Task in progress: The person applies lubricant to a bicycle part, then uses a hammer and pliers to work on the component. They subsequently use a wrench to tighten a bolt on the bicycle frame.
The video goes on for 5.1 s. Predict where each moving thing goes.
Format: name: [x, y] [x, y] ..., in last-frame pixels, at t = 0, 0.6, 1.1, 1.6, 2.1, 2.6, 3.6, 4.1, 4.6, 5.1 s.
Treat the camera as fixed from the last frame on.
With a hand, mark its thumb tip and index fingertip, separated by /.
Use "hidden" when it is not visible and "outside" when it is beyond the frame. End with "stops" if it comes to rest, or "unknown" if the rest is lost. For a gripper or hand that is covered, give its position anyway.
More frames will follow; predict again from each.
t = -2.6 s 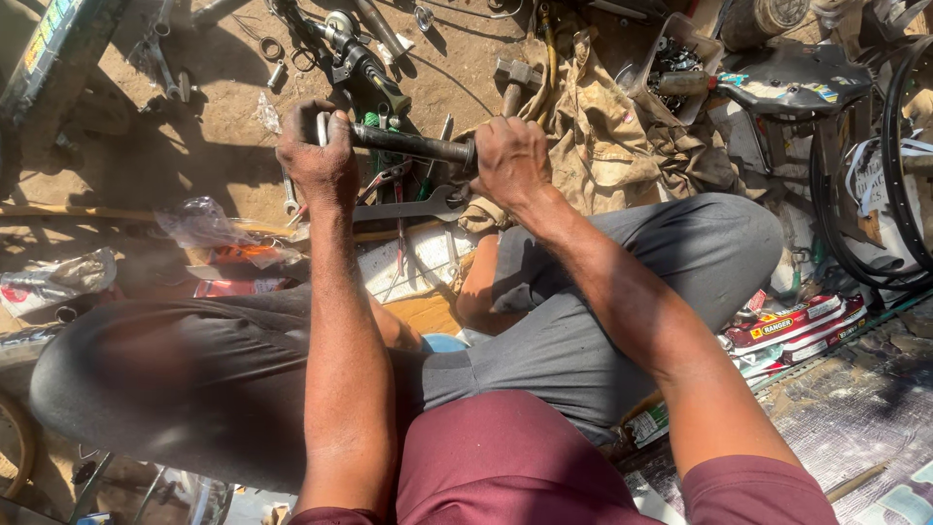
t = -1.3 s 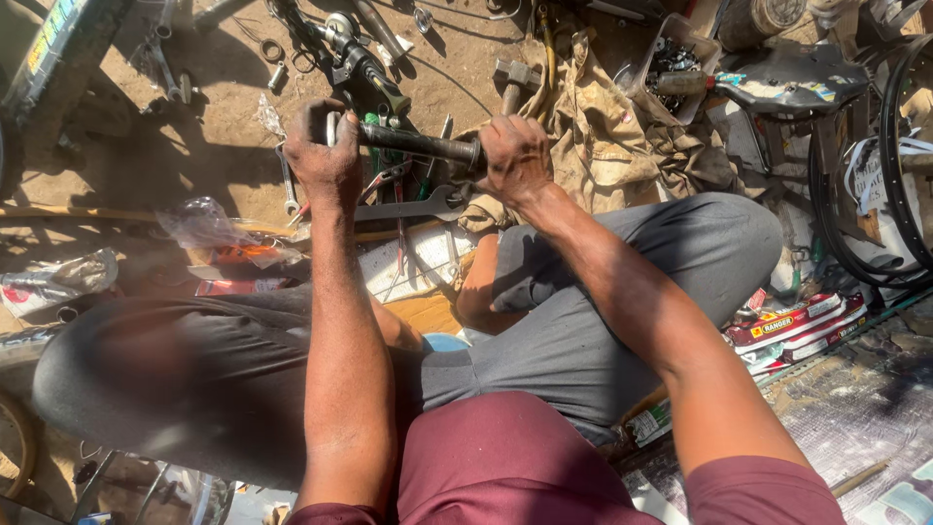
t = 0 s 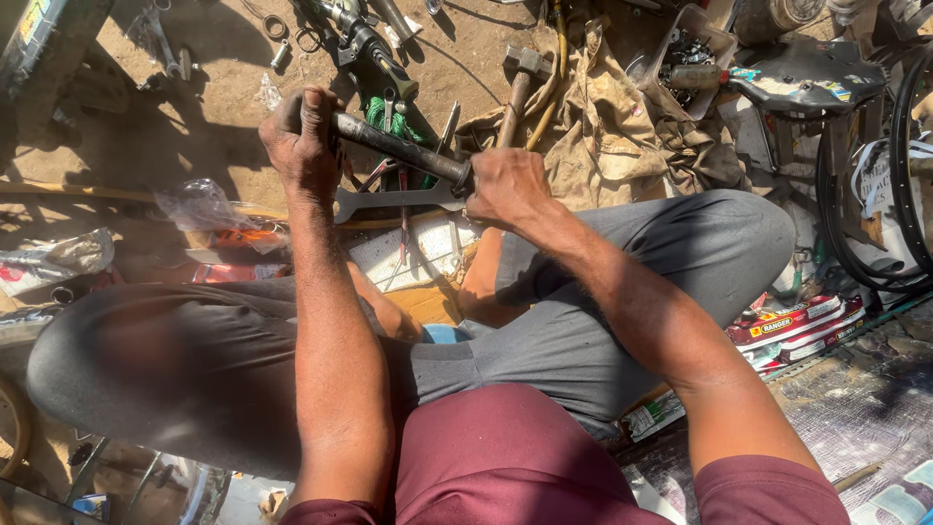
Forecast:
dark metal tube with threaded collar: [401, 149] [411, 146] [415, 127] [408, 119] [410, 123] [411, 118] [428, 107] [469, 69] [500, 95] [356, 153]
silver ring nut: [311, 115] [323, 119] [318, 114] [310, 109] [316, 112] [318, 108] [341, 119] [260, 138] hidden hidden
left hand: [314, 85]/[332, 96] [342, 93]/[337, 98] [336, 92]/[330, 92] [328, 88]/[321, 85] [339, 96]/[332, 92] [340, 100]/[332, 88] [370, 111]/[353, 97] [271, 124]/[271, 115] [237, 160]/[217, 156] [312, 92]/[304, 61]
right hand: [479, 194]/[486, 183] [467, 174]/[489, 163] [485, 122]/[478, 133] [495, 118]/[483, 111] [483, 105]/[468, 119] [477, 107]/[466, 118] [484, 82]/[470, 109] [541, 48]/[526, 59] [515, 31]/[511, 40] [387, 163]/[376, 135]

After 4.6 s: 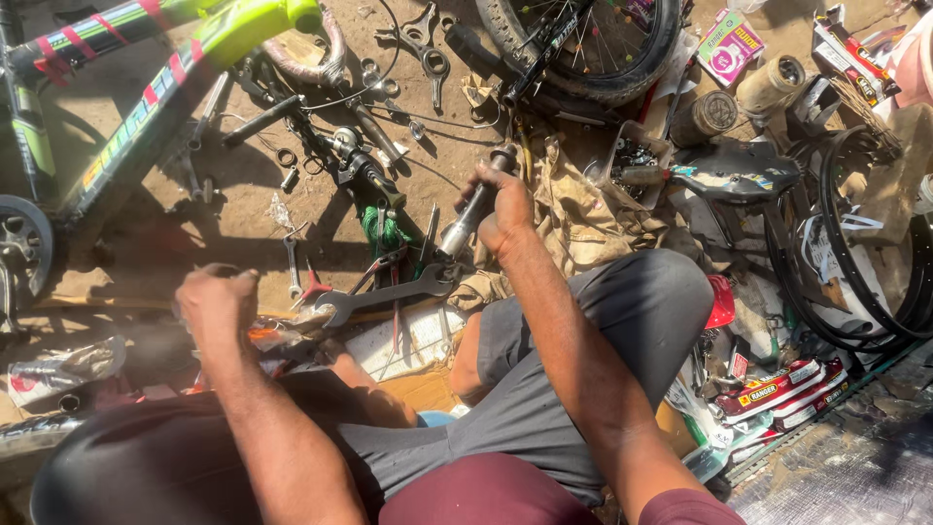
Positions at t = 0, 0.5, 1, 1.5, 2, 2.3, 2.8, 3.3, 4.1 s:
dark metal tube with threaded collar: [477, 204] [356, 259] [367, 287] [364, 275] [364, 280] [363, 278] [379, 306] [364, 280] [359, 286]
left hand: [249, 271]/[231, 268] [321, 214]/[314, 190] [347, 249]/[360, 225] [363, 249]/[348, 225] [349, 244]/[343, 225] [344, 245]/[340, 225] [342, 253]/[363, 234] [361, 251]/[355, 232] [352, 248]/[354, 235]
right hand: [484, 157]/[482, 163] [383, 266]/[373, 243] [376, 310]/[358, 300] [378, 309]/[367, 287] [377, 324]/[371, 296] [378, 323]/[375, 298] [389, 306]/[358, 303] [372, 327]/[372, 285] [372, 335]/[370, 308]

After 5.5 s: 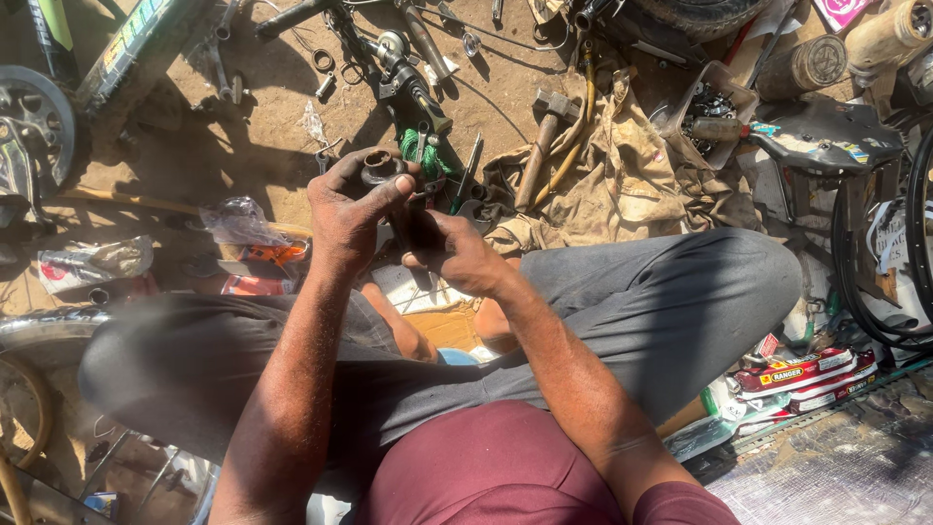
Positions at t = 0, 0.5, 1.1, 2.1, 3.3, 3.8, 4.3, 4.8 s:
dark metal tube with threaded collar: [398, 216] [407, 275] [391, 236] [386, 213] [376, 211] [376, 212] [392, 216] [386, 211]
left hand: [406, 182]/[399, 155] [410, 226]/[429, 198] [390, 189]/[394, 188] [386, 168]/[384, 169] [351, 142]/[350, 152] [386, 160]/[375, 160] [437, 203]/[412, 201] [431, 202]/[411, 193]
right hand: [405, 259]/[404, 235] [419, 284]/[396, 287] [381, 281]/[386, 279] [402, 265]/[390, 241] [393, 263]/[388, 231] [381, 265]/[391, 241] [387, 266]/[391, 261] [393, 249]/[402, 203]

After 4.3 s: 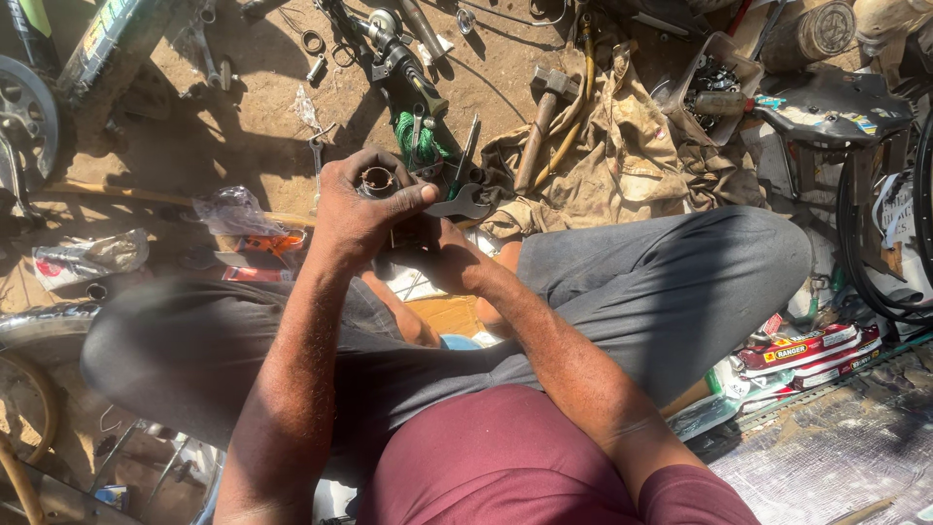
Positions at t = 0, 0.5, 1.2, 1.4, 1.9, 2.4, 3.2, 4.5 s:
dark metal tube with threaded collar: [386, 209] [379, 203] [377, 212] [379, 214] [381, 217] [380, 217] [377, 222] [393, 228]
left hand: [431, 193]/[405, 193] [424, 193]/[403, 184] [399, 170]/[385, 169] [407, 176]/[390, 172] stops
right hand: [383, 259]/[387, 254] [389, 242]/[396, 195] [381, 265]/[385, 229] [383, 259]/[383, 234] [386, 263]/[391, 229] [396, 267]/[391, 236] [392, 263]/[388, 219] [400, 262]/[400, 254]

